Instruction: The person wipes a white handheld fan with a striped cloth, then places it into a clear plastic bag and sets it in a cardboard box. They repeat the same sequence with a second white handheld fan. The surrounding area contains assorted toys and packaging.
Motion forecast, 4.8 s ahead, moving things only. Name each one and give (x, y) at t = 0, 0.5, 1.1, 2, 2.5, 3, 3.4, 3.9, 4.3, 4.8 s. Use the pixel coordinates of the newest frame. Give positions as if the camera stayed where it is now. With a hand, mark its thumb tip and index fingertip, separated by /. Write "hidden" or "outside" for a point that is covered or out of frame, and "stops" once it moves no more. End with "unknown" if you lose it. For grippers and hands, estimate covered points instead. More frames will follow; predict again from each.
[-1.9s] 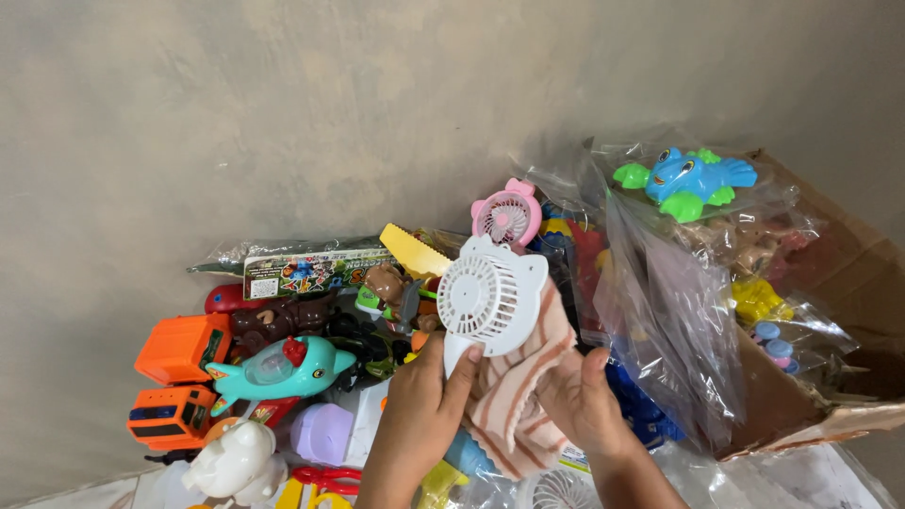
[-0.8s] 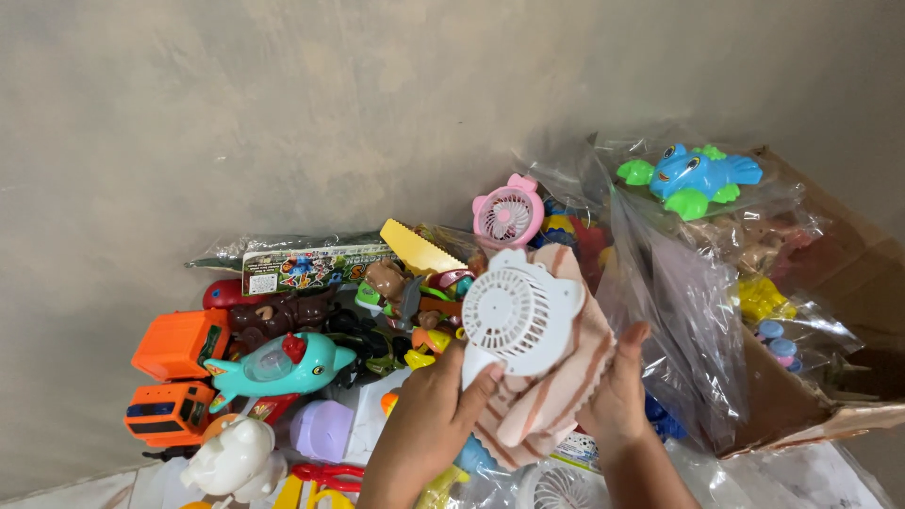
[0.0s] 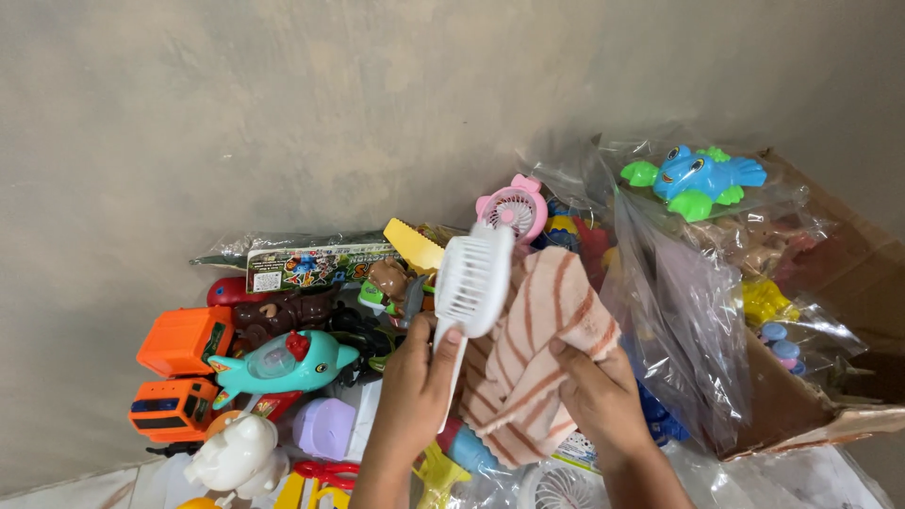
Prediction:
white handheld fan: (470, 294) (466, 311) (465, 325) (491, 268) (579, 245) (573, 225) (477, 305) (447, 363) (458, 316) (469, 300)
pink striped cloth: (537, 353) (497, 381) (509, 370) (509, 408) stops
clear plastic bag: hidden hidden hidden hidden (458, 240) (424, 237) (389, 267) (369, 245) (397, 260) (410, 277)
left hand: (453, 335)/(448, 340) (452, 349)/(441, 366) (445, 361)/(438, 379) (496, 321)/(506, 293) (573, 238)/(550, 219) (362, 226)/(368, 225) (309, 279)/(322, 295) (250, 254)/(265, 268) (303, 269)/(327, 281) (338, 289)/(357, 313)
right hand: (560, 350)/(551, 315) (512, 366)/(500, 365) (512, 362)/(505, 333) (517, 366)/(514, 308) (578, 351)/(587, 295) (582, 327)/(596, 275) (553, 381)/(534, 319) (543, 417)/(505, 357) (540, 384)/(517, 322) (534, 374)/(521, 316)

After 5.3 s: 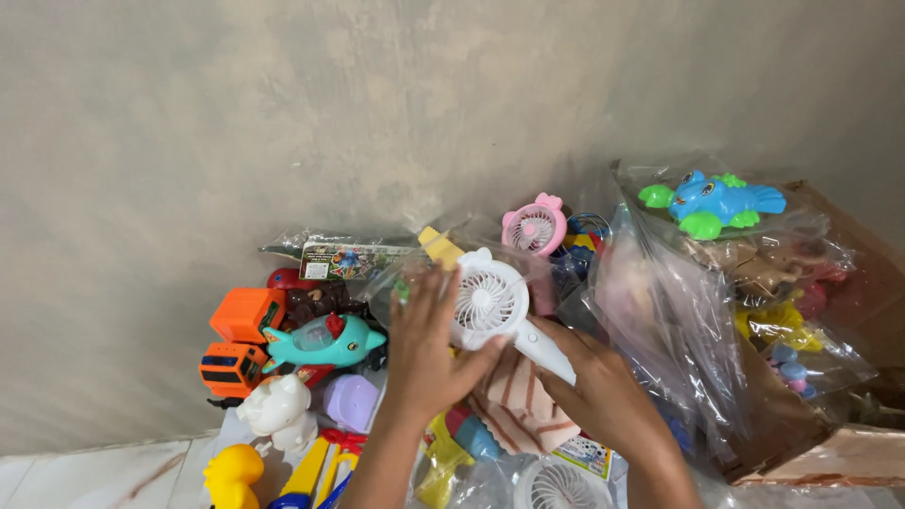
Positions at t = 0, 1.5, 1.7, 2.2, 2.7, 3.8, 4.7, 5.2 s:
white handheld fan: (493, 308) (506, 259) (494, 269) (485, 281) (476, 279) (483, 281) (466, 282) (485, 262)
clear plastic bag: (474, 294) (484, 248) (479, 259) (473, 266) (476, 268) (488, 285) (492, 299) (494, 293)
left hand: (504, 338)/(458, 267) (377, 276)/(352, 258) (361, 246)/(408, 255) (398, 272)/(358, 229) (408, 278)/(379, 227) (461, 326)/(453, 280) (445, 328)/(456, 297) (427, 289)/(436, 286)
right hand: (550, 383)/(535, 322) (539, 342)/(552, 290) (534, 348)/(542, 300) (532, 352)/(545, 338) (528, 359)/(525, 301) (542, 367)/(522, 303) (527, 368)/(511, 311) (517, 343)/(510, 307)

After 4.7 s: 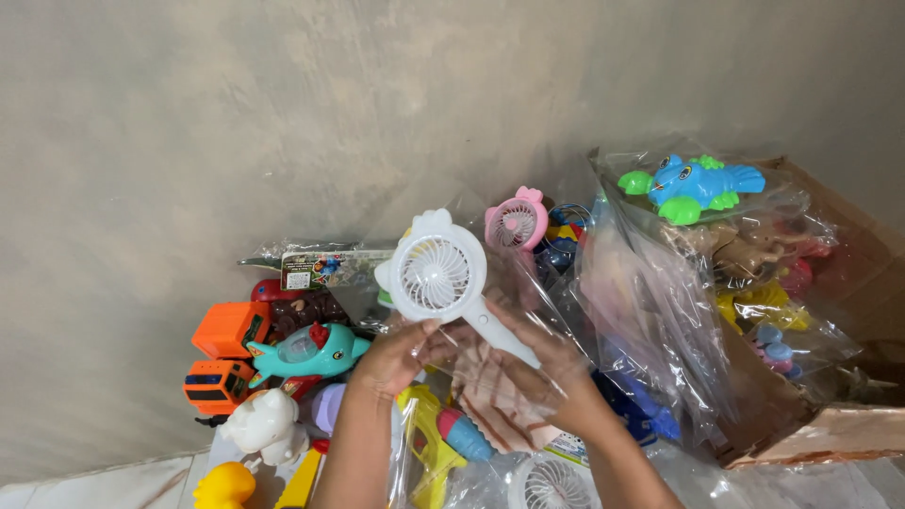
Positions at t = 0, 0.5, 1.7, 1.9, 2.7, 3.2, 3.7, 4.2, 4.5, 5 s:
white handheld fan: (444, 281) (463, 259) (436, 263) (418, 260) (401, 223) (422, 251) (452, 301) (474, 315) (473, 323) (460, 332)
clear plastic bag: (474, 297) (475, 291) (481, 311) (468, 296) (458, 217) (474, 169) (462, 221) (463, 239) (461, 263) (458, 273)
left hand: (429, 329)/(440, 296) (408, 290)/(419, 286) (386, 297)/(399, 284) (369, 297)/(387, 277) (402, 255)/(408, 260) (413, 328)/(418, 344) (386, 220)/(384, 217) (375, 244)/(370, 253) (381, 248)/(373, 247) (365, 261)/(359, 258)
right hand: (511, 366)/(491, 309) (500, 341)/(491, 305) (507, 354)/(483, 322) (558, 338)/(549, 321) (480, 219)/(496, 201) (526, 148)/(530, 149) (535, 186)/(542, 187) (546, 185)/(559, 183) (537, 204)/(562, 181) (551, 234)/(550, 211)

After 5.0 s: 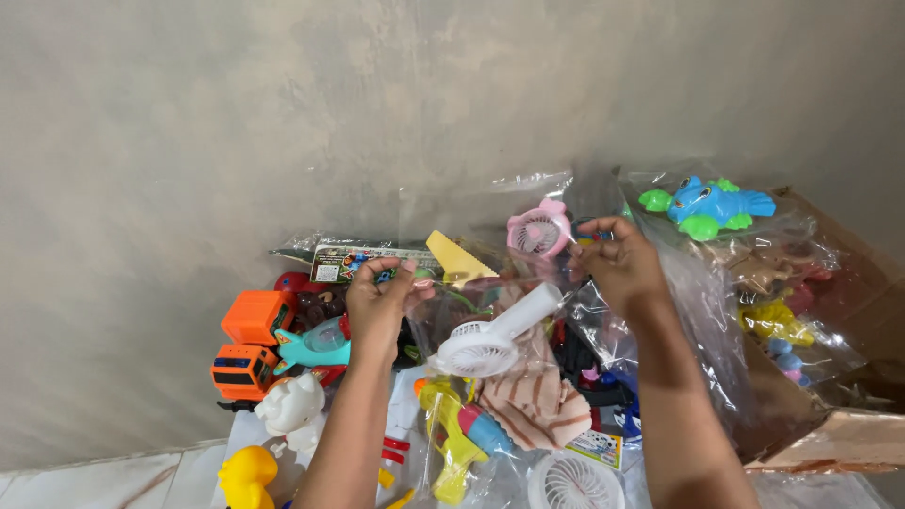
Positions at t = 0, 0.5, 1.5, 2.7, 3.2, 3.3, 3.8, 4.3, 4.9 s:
white handheld fan: (491, 339) (488, 348) (485, 332) (612, 249) (896, 232) outside outside (818, 236) (790, 237)
clear plastic bag: (492, 283) (488, 326) (488, 318) (633, 222) outside outside outside (827, 234) (797, 234)
left hand: (404, 266)/(396, 263) (419, 283)/(426, 285) (431, 331)/(424, 295) (555, 261)/(542, 247) (776, 233)/(731, 211) (799, 240)/(732, 194) (710, 280)/(711, 235) (691, 290)/(685, 253) (712, 283)/(698, 251)
right hand: (582, 252)/(581, 230) (569, 275)/(552, 278) (549, 322)/(547, 290) (643, 277)/(658, 211) (857, 269)/(901, 242) (885, 274)/outside (882, 258)/outside (795, 278)/(813, 274) (775, 273)/(782, 272)

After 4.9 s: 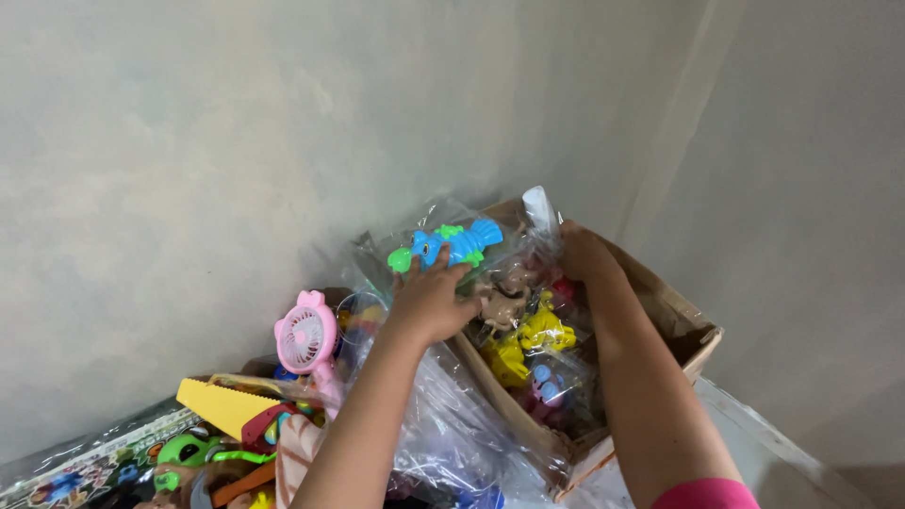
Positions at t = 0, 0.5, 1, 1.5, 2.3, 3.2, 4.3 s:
pink striped cloth: (297, 455) (297, 455) (297, 455) (330, 497) outside (273, 460) (339, 506)
left hand: (484, 303)/(468, 267) (381, 294)/(381, 251) outside outside outside outside outside
right hand: (556, 243)/(562, 237) (601, 253)/(609, 241) (411, 496)/(383, 472) (379, 481)/(360, 456) (371, 499)/(363, 470) (412, 468)/(417, 447) (393, 489)/(387, 451)

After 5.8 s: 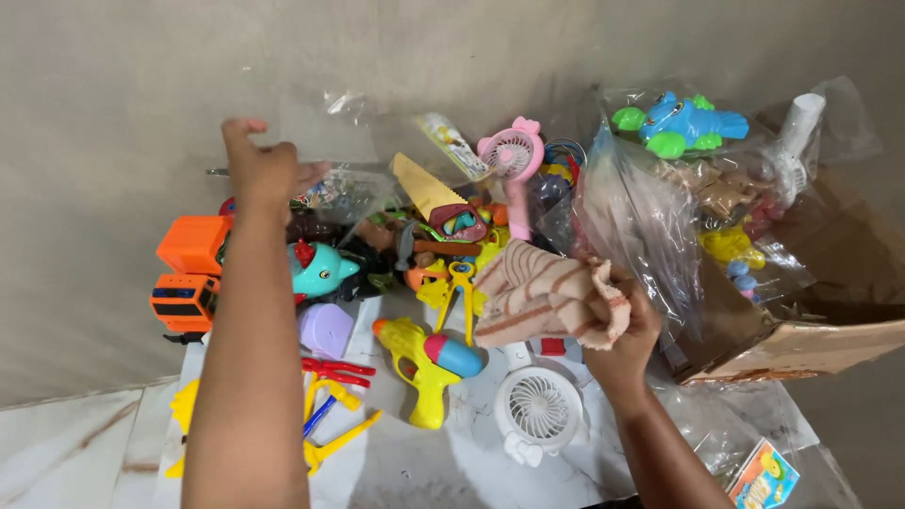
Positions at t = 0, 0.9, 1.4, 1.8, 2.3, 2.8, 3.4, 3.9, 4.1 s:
pink striped cloth: (549, 297) (552, 291) (552, 296) (547, 296) (590, 272) (473, 278) (522, 273) (436, 265) (435, 271)
white handheld fan: (536, 402) (536, 402) (536, 402) (547, 402) (498, 384) (413, 245) (455, 217) (501, 227) (481, 230)
clear bag with printed label: (382, 156) (393, 176) (392, 185) stops
left hand: (281, 145)/(260, 122) (329, 175)/(261, 148) (539, 421)/(536, 371) (539, 462)/(552, 381) (472, 433)/(504, 357) (403, 287)/(446, 273) (429, 283)/(456, 246) (449, 333)/(457, 301) (462, 326)/(473, 331)
right hand: (572, 303)/(589, 279) (577, 307)/(606, 265) (567, 301)/(594, 274) (566, 301)/(588, 276) (583, 260)/(648, 242) (455, 347)/(437, 283) (463, 323)/(500, 211) (585, 263)/(572, 207) (553, 264)/(526, 225)

